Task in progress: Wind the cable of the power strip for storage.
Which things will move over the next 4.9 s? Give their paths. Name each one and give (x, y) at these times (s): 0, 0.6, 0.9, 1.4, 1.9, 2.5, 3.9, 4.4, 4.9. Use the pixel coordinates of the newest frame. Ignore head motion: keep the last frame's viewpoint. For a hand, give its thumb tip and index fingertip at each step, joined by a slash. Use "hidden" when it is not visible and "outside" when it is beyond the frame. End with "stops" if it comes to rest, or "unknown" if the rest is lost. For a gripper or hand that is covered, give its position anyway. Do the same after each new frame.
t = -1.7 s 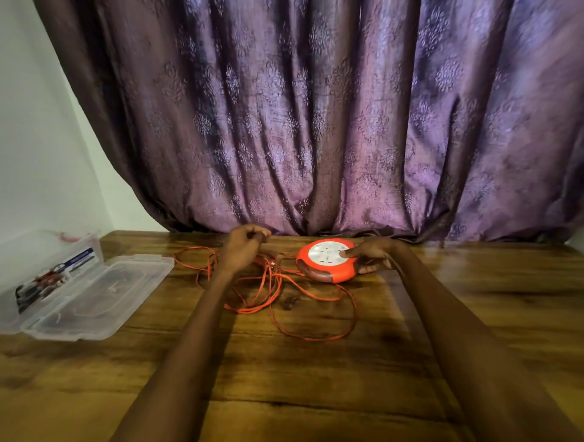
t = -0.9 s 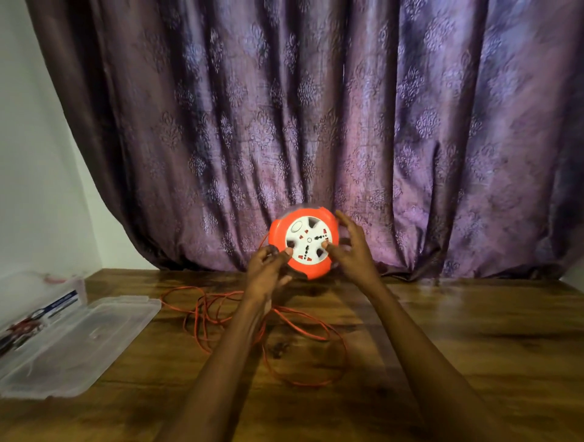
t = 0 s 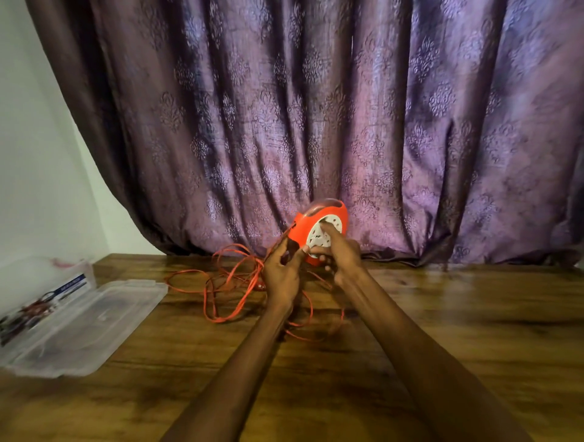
round orange and white power strip reel: (319, 231) (299, 242) (303, 242) (312, 232) (312, 236) (333, 231) (337, 223) (353, 244) (331, 246)
orange power cable with plug: (246, 287) (227, 288) (228, 284) (257, 270) (246, 279) (268, 298) (244, 288) (214, 290) (223, 295)
left hand: (307, 247)/(300, 237) (283, 241)/(284, 239) (288, 246)/(287, 250) (299, 247)/(297, 247) (293, 249)/(295, 244) (281, 252)/(272, 234) (242, 277)/(243, 276) (196, 302)/(189, 299) (241, 249)/(245, 273)
right hand: (319, 225)/(317, 237) (311, 265)/(296, 239) (315, 258)/(299, 235) (317, 224)/(313, 241) (329, 228)/(329, 225) (352, 221)/(359, 215) (355, 219)/(366, 221) (368, 238)/(375, 239) (347, 240)/(353, 237)

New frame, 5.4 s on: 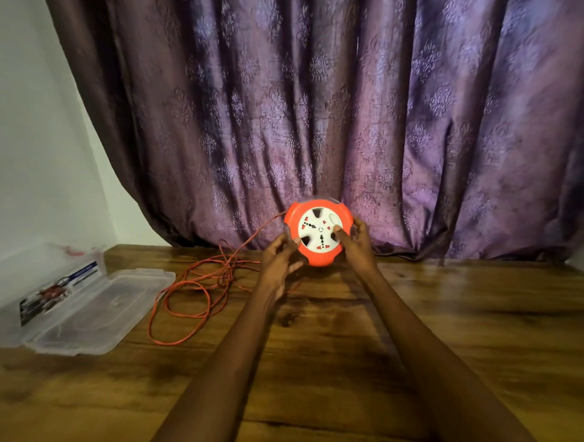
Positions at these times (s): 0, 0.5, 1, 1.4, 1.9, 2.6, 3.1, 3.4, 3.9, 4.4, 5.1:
round orange and white power strip reel: (318, 231) (312, 249) (313, 242) (314, 249) (336, 268) (331, 310) (317, 311) stops
orange power cable with plug: (208, 287) (209, 289) (239, 279) (235, 282) (243, 286) (251, 294) (250, 294) (248, 291) (247, 281) (245, 289) (248, 289)
left hand: (298, 241)/(297, 233) (296, 252)/(298, 247) (299, 253)/(293, 239) (296, 255)/(295, 248) (279, 268)/(285, 260) (254, 268)/(261, 277) (249, 265)/(256, 274) (243, 262)/(252, 269) (231, 254)/(230, 252) (243, 260)/(246, 255) (234, 271)/(237, 263)
right hand: (337, 229)/(347, 219) (324, 265)/(305, 252) (313, 231)/(312, 249) (333, 237)/(341, 228) (360, 250)/(354, 250) (353, 285)/(355, 292) (286, 277)/(289, 281) (271, 276)/(261, 282) (280, 255)/(282, 265) (281, 263)/(276, 256) (289, 265)/(287, 268)

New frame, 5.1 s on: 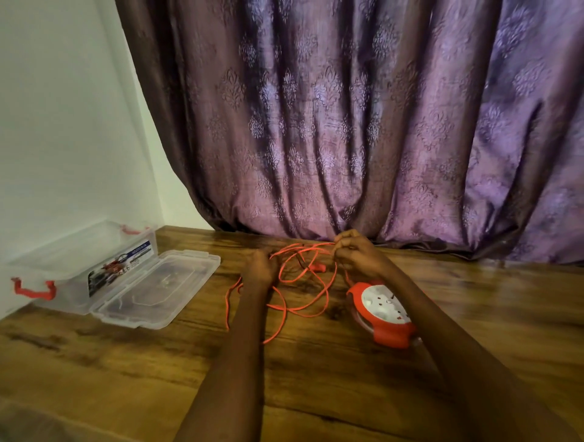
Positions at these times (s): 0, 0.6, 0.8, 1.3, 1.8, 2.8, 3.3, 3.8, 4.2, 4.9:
orange power cable with plug: (292, 278) (297, 282) (295, 281) (288, 277) (281, 285) (294, 277) (288, 280) (286, 284) (288, 281) (308, 281)
left hand: (278, 259)/(280, 251) (311, 254)/(306, 246) (293, 250)/(293, 249) (275, 252)/(270, 254) (279, 256)/(281, 259) (276, 254)/(272, 254) (281, 256)/(273, 259) (275, 258)/(271, 265) (274, 256)/(274, 248) (325, 256)/(323, 248)
right hand: (336, 257)/(335, 259) (332, 256)/(332, 255) (348, 257)/(344, 254) (356, 250)/(370, 262) (292, 266)/(285, 248) (369, 252)/(365, 245) (307, 316)/(313, 284) (295, 265)/(302, 261) (309, 273)/(307, 275) (388, 210)/(383, 206)

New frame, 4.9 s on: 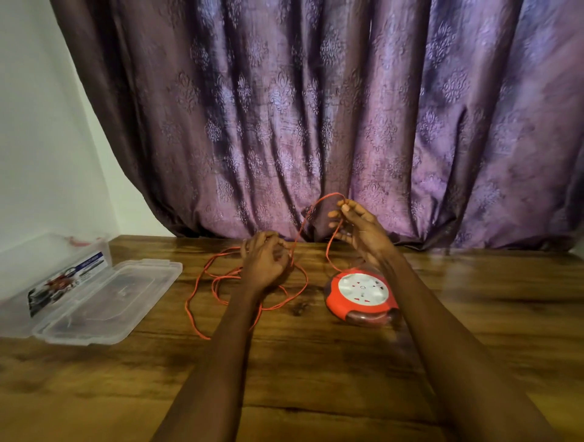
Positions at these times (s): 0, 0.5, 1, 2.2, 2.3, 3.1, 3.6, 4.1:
orange power cable with plug: (272, 281) (263, 270) (274, 263) (258, 283) (257, 285) (250, 286) (257, 287) (247, 291)
left hand: (288, 255)/(285, 248) (295, 219)/(297, 221) (300, 185)/(306, 199) (223, 250)/(230, 252) (221, 251)/(230, 251) (227, 251)/(230, 252) (249, 261)/(245, 268) (226, 252)/(223, 275)
right hand: (343, 208)/(338, 204) (340, 211)/(337, 207) (304, 207)/(302, 211) (305, 217)/(306, 221) (301, 222)/(301, 226) (272, 196)/(269, 199) (294, 194)/(290, 205) (307, 197)/(301, 196)

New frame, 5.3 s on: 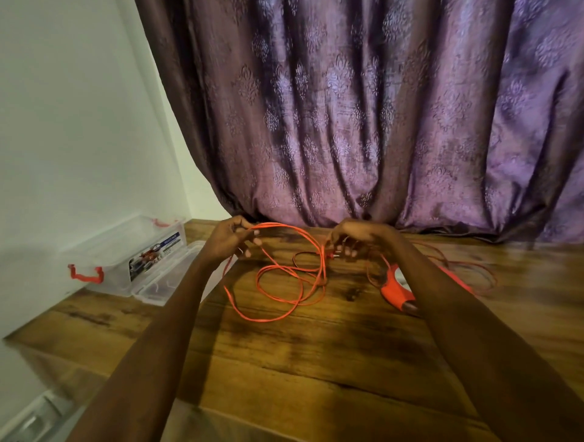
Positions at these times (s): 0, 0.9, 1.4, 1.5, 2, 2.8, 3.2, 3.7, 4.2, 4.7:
round orange and white power strip reel: (422, 287) (422, 287) (422, 287) (422, 287) (422, 287) (422, 287) (422, 287) (422, 287) (425, 290) (406, 260)
orange power cable with plug: (283, 271) (274, 281) (280, 272) (286, 271) (303, 272) (298, 271) (280, 255) (289, 265) (261, 284) (261, 284)
left hand: (257, 231)/(254, 233) (249, 236)/(244, 245) (241, 228)/(234, 232) (256, 215)/(258, 223) (328, 229)/(332, 234) (321, 252)/(327, 261) (241, 237)/(242, 243) (308, 241)/(302, 246) (374, 278)/(366, 290) (376, 258)/(372, 254)
right hand: (333, 242)/(329, 249) (292, 264)/(286, 257) (325, 216)/(317, 211) (349, 200)/(342, 193) (383, 200)/(383, 189) (356, 205)/(357, 194) (389, 217)/(376, 211) (343, 244)/(336, 239) (422, 271)/(432, 270) (429, 251)/(423, 241)

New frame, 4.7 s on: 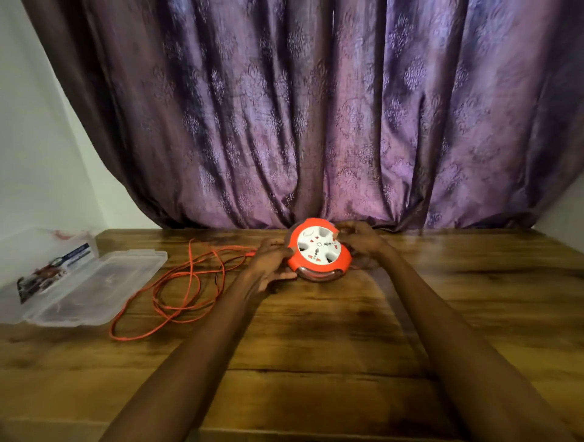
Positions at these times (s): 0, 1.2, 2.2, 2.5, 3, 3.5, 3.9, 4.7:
round orange and white power strip reel: (318, 249) (298, 208) (286, 210) (297, 221) (323, 224) (343, 210) (350, 205) (306, 213)
left hand: (295, 250)/(292, 247) (284, 224)/(276, 216) (277, 230)/(276, 226) (280, 236)/(282, 231) (288, 229)/(300, 225) (285, 227)/(310, 222) (275, 223)/(288, 224) (279, 223)/(275, 226)
right hand: (340, 240)/(336, 232) (291, 222)/(298, 197) (306, 213)/(302, 200) (310, 212)/(310, 197) (337, 212)/(332, 196) (358, 198)/(357, 184) (363, 196)/(372, 184) (320, 201)/(322, 187)

